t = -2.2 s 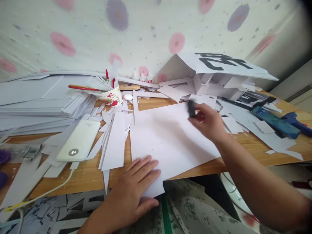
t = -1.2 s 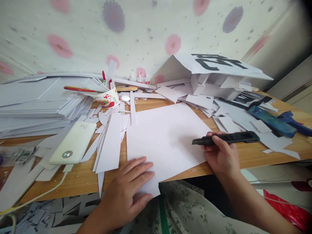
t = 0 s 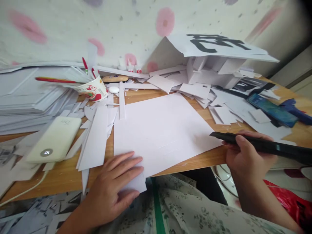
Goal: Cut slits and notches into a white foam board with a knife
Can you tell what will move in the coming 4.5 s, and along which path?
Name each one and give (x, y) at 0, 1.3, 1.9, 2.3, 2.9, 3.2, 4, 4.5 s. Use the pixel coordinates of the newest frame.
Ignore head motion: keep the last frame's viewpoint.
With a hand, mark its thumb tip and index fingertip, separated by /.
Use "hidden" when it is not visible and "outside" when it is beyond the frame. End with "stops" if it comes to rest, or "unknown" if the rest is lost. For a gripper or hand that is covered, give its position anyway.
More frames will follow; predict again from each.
black utility knife: (261, 145) (261, 144) (258, 145) (206, 123) (149, 120) (147, 122) (146, 124) (152, 125)
left hand: (136, 189)/(144, 170) (136, 195)/(151, 177) (138, 197)/(147, 173) (141, 182)/(141, 159) (138, 179)/(139, 159) (138, 177)/(139, 159) (137, 173)/(139, 155) (137, 170)/(139, 154)
right hand: (236, 136)/(248, 137) (234, 134)/(243, 134) (233, 134)/(238, 131) (178, 130)/(183, 122) (136, 130)/(135, 125) (135, 133)/(132, 127) (132, 138)/(126, 134) (139, 139)/(132, 134)

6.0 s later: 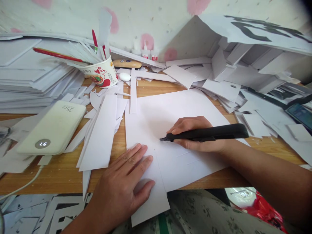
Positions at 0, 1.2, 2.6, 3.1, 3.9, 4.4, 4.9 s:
black utility knife: (205, 134) (221, 142) (188, 127) (188, 127) (193, 129) (199, 125) (205, 122)
left hand: (149, 177)/(152, 158) (149, 176)/(152, 159) (147, 179)/(156, 157) (147, 178)/(156, 156) stops
right hand: (178, 144)/(173, 137) (187, 145)/(182, 140) (168, 144)/(164, 135) (170, 145)/(165, 137) (174, 147)/(166, 142) (180, 143)/(174, 137) (186, 140)/(179, 135)

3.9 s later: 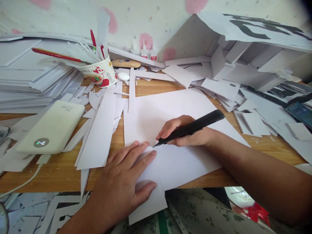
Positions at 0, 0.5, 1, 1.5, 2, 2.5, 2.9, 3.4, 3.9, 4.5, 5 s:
black utility knife: (190, 128) (196, 124) (203, 121) (204, 120) (234, 109) (214, 139) (216, 142) (216, 143) outside outside outside
large white foam board: (173, 140) (173, 140) (173, 140) (173, 140) (173, 140) (173, 140) (173, 140) (173, 140) (173, 140) (173, 140) (184, 149)
left hand: (149, 178)/(155, 153) (150, 178)/(155, 154) (150, 178)/(155, 153) (150, 178)/(155, 153) (149, 177)/(155, 154) (155, 177)/(157, 155) (155, 176)/(160, 152) (156, 177)/(162, 151) (153, 175)/(160, 154) (126, 201)/(123, 210) outside/(157, 229)
right hand: (171, 146)/(164, 141) (178, 142)/(171, 136) (183, 139)/(176, 134) (185, 140)/(178, 134) (197, 118)/(199, 110) (180, 141)/(179, 135) (179, 144)/(178, 137) (182, 147)/(177, 141) (255, 132)/(264, 124) (288, 169)/(297, 165) outside/(277, 216)

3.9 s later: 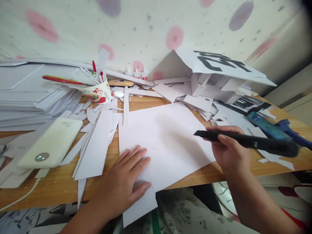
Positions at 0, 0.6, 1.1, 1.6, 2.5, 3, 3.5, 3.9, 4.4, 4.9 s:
black utility knife: (246, 140) (282, 181) (287, 216) (269, 222) (242, 191) (253, 156) (205, 126) (207, 122) (212, 170) (273, 165)
large white foam board: (160, 146) (160, 146) (171, 154) (184, 164) (154, 146) (182, 170) (166, 152) (161, 146) (154, 143) (158, 137)
left hand: (146, 180)/(151, 160) (122, 205)/(119, 217) outside/(149, 224) unknown
right hand: (217, 136)/(220, 130) (245, 162)/(249, 158) (247, 213)/(237, 199) (235, 223)/(221, 199) (212, 189)/(202, 171) (234, 161)/(229, 157) (198, 135)/(191, 128) (204, 129)/(199, 127) (220, 168)/(203, 153) (238, 150)/(229, 147)

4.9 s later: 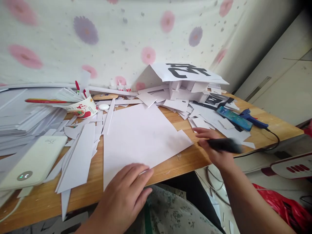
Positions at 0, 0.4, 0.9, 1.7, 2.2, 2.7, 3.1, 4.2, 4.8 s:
black utility knife: (223, 145) (192, 143) (185, 148) (189, 169) (199, 191) (183, 129) (189, 128) (187, 140) (186, 139)
left hand: (149, 187)/(154, 170) (163, 174)/(163, 151) (156, 165)/(162, 152) (158, 162)/(159, 149) (156, 163)/(158, 149) (154, 163)/(160, 154) (154, 169)/(160, 160) (148, 174)/(158, 164) (165, 174)/(163, 144)
right hand: (201, 139)/(196, 138) (173, 139)/(175, 137) (167, 142)/(168, 139) (172, 158)/(170, 155) (178, 174)/(176, 171) (190, 133)/(180, 131) (186, 133)/(181, 131) (189, 145)/(188, 145) (187, 144)/(188, 145)

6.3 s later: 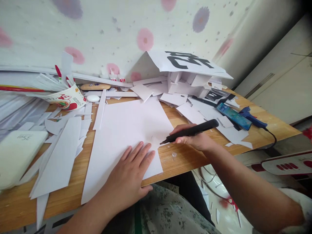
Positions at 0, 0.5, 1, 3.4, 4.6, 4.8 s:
black utility knife: (190, 131) (184, 131) (187, 132) (202, 159) (187, 140) (188, 139)
left hand: (147, 184)/(155, 154) (148, 182)/(155, 153) (148, 182)/(156, 153) (148, 192)/(155, 157) (151, 187)/(154, 159) (150, 186)/(155, 158)
right hand: (175, 143)/(171, 136) (171, 144)/(167, 138) (170, 146)/(164, 140) (180, 154)/(177, 144) (174, 145)/(166, 142) (174, 145)/(166, 142)

